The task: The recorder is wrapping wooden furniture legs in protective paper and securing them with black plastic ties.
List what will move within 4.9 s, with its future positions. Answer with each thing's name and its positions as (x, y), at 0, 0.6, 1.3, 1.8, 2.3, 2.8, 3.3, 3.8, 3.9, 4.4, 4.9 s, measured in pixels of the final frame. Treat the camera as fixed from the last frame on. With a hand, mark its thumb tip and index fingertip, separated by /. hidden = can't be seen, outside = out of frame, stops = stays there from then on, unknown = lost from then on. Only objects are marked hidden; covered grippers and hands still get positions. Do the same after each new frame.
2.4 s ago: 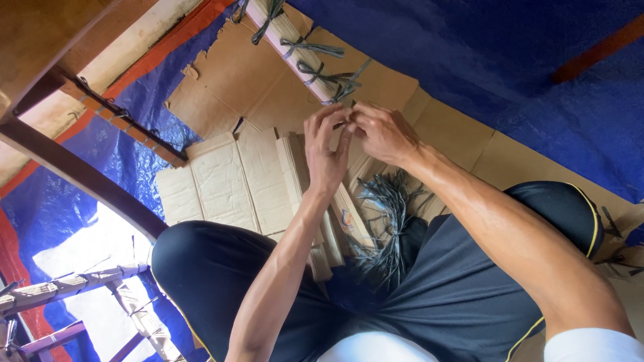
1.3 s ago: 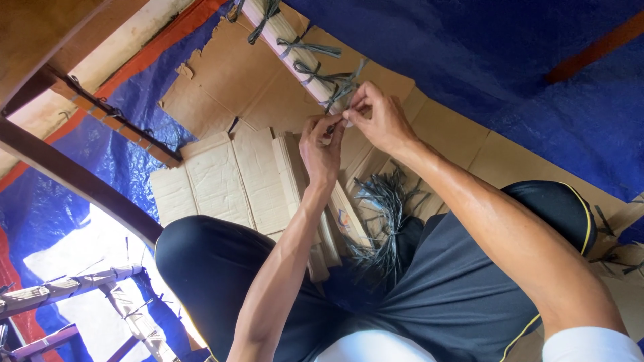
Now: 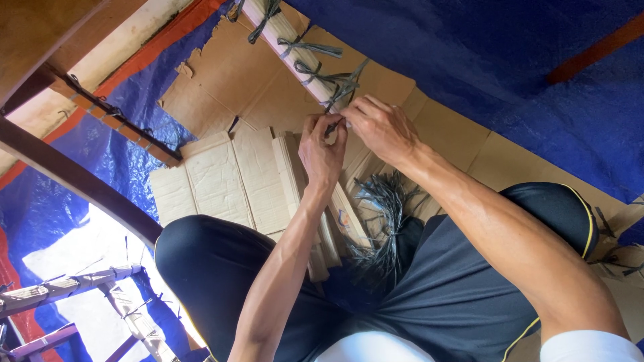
black plastic tie: (337, 124) (337, 125) (343, 118) (343, 116) (342, 118) (346, 121) (351, 115) (356, 113) stops
left hand: (343, 126)/(338, 117) (343, 126)/(338, 118) (333, 123)/(323, 120) (347, 130)/(346, 126) (343, 126)/(339, 125) (342, 126)/(340, 129) (338, 125)/(337, 129) (343, 129)/(342, 132) (343, 131)/(342, 132) (390, 236)/(390, 235) (395, 246)/(394, 239)
right hand: (353, 122)/(345, 111) (354, 115)/(351, 112) (352, 124)/(346, 111) (345, 117)/(346, 116) (346, 117)/(349, 117) (353, 111)/(355, 113) (367, 98)/(368, 101) (377, 93)/(375, 94) (384, 84)/(386, 80) (406, 53)/(415, 26) (407, 54)/(415, 40)

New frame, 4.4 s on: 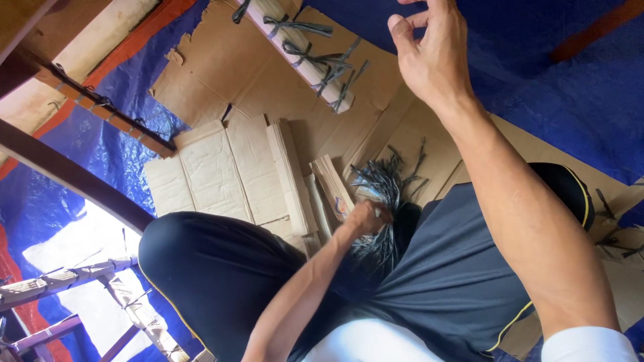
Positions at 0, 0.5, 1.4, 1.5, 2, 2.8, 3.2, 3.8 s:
bundle of black plastic ties: (380, 212) (387, 214) (271, 219) (240, 226) (289, 229) (321, 187) (286, 221) (286, 221)
creased cardboard strip with printed mark: (337, 193) (337, 193) (337, 193) (337, 193) (375, 208) (331, 146) (251, 208) (32, 313)
rolled brown cardboard pieces: (292, 186) (292, 186) (292, 186) (292, 186) (292, 186) (303, 148) (257, 142) (257, 142)
left hand: (389, 218)/(389, 218) (394, 228)/(393, 221) (277, 223)/(267, 206) (243, 232)/(230, 211) (298, 218)/(287, 219) (330, 194)/(304, 183) (237, 196)/(249, 169) (22, 266)/(30, 246)
right hand: (396, 22)/outside (397, 24)/(406, 7) (271, 88)/(275, 89) (247, 106)/(253, 108) (360, 180)/(366, 171) (352, 144)/(357, 142) (265, 182)/(263, 185) (81, 277)/(85, 265)

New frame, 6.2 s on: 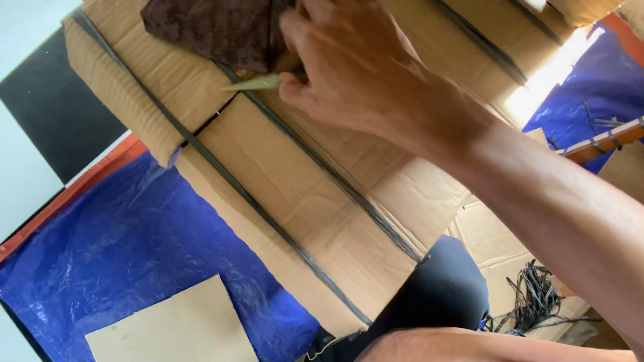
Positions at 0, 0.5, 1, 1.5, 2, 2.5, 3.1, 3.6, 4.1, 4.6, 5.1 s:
creased cardboard strip with printed mark: hidden (643, 176) (426, 199) (423, 236) (421, 237) (423, 243) (432, 241) (407, 172) (510, 133) (501, 132) (503, 127)
dark purple cloth: (216, 28) (112, 66) (319, 138) (428, 176) (438, 170) (409, 146) (365, 111) (125, 153) stops
left hand: (521, 146)/(502, 135) (504, 146)/(490, 140) (410, 168)/(404, 172) (394, 203)/(404, 201) (390, 208)/(405, 199) (394, 211)/(411, 202) (396, 213)/(405, 204) (421, 189)/(422, 172) (497, 137)/(501, 109) (490, 127)/(497, 91) (504, 141)/(492, 84)
right hand: (283, 65)/(288, 17) (205, 60)/(216, 48) unknown

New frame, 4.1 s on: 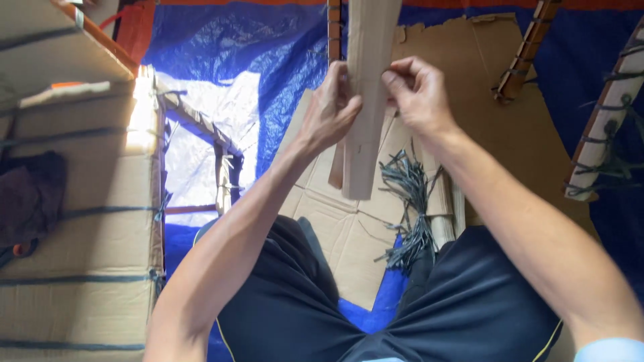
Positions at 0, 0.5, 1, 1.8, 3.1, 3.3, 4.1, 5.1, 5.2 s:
creased cardboard strip with printed mark: (367, 90) (360, 91) (362, 87) (361, 83) (356, 86) (359, 86) (358, 86) (351, 87) (350, 87)
left hand: (358, 97)/(354, 72) (351, 90)/(345, 58) (372, 99)/(341, 53) (374, 97)/(348, 62) (368, 106)/(347, 93) (366, 121)/(343, 101) (362, 139)/(343, 126) (361, 111)/(344, 99) (362, 110)/(345, 97)
right hand: (383, 79)/(382, 75) (373, 76)/(373, 79) (370, 78)/(374, 84) (371, 64)/(357, 70) (379, 52)/(352, 62) (379, 51)/(353, 61) (381, 50)/(355, 61) (423, 133)/(424, 135) (426, 164)/(430, 164)

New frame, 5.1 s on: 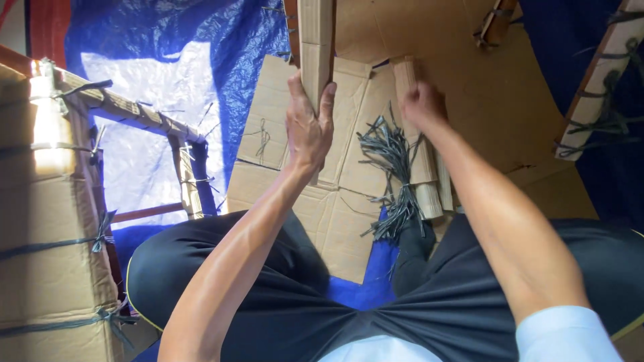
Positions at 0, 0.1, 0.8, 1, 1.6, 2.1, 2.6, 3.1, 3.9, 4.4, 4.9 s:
creased cardboard strip with printed mark: (316, 55) (316, 54) (318, 56) (317, 56) (317, 52) (320, 48) (319, 52) (317, 40) (321, 60) (319, 68) (315, 61)
black plastic tie: hidden hidden hidden hidden hidden (415, 124) (377, 19) (381, 5) (366, 2) outside outside
left hand: (331, 83)/(310, 70) (332, 83)/(310, 68) (334, 82)/(312, 68) (333, 83)/(311, 69) (333, 80)/(310, 64) (336, 77)/(314, 63) (335, 84)/(311, 69) (332, 81)/(300, 51) (318, 36)/(310, 30) outside outside
right hand: (407, 97)/(407, 99) (411, 130)/(416, 129) (389, 161)/(394, 156) (385, 163)/(388, 156) (386, 168)/(388, 164) (396, 117)/(398, 120) outside/(359, 8) (380, 1)/(370, 12) outside outside outside

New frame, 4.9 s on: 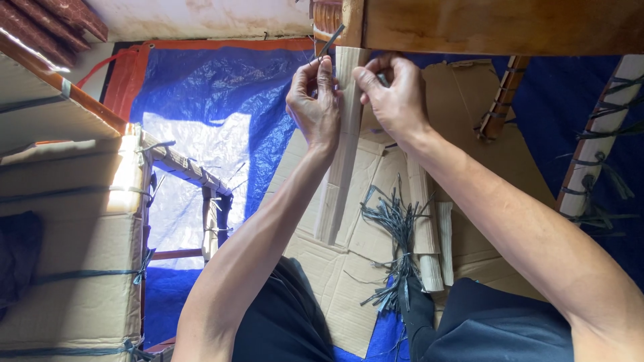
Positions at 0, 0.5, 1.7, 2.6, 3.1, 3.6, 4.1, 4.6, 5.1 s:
left hand: (328, 60)/(329, 62) (329, 69)/(331, 62) (330, 68)/(341, 51) (343, 60)/(349, 65) (293, 47)/(299, 47) (301, 51)/(306, 56) (348, 58)/(346, 48) (337, 75)/(340, 59) (344, 72)/(347, 60)
right hand: (358, 69)/(364, 75) (370, 68)/(361, 62) (348, 69)/(348, 71) (359, 68)/(359, 64) (373, 72)/(367, 71) (372, 67)/(373, 68) (347, 68)/(349, 69) (349, 58)/(350, 61) (347, 60)/(352, 61)

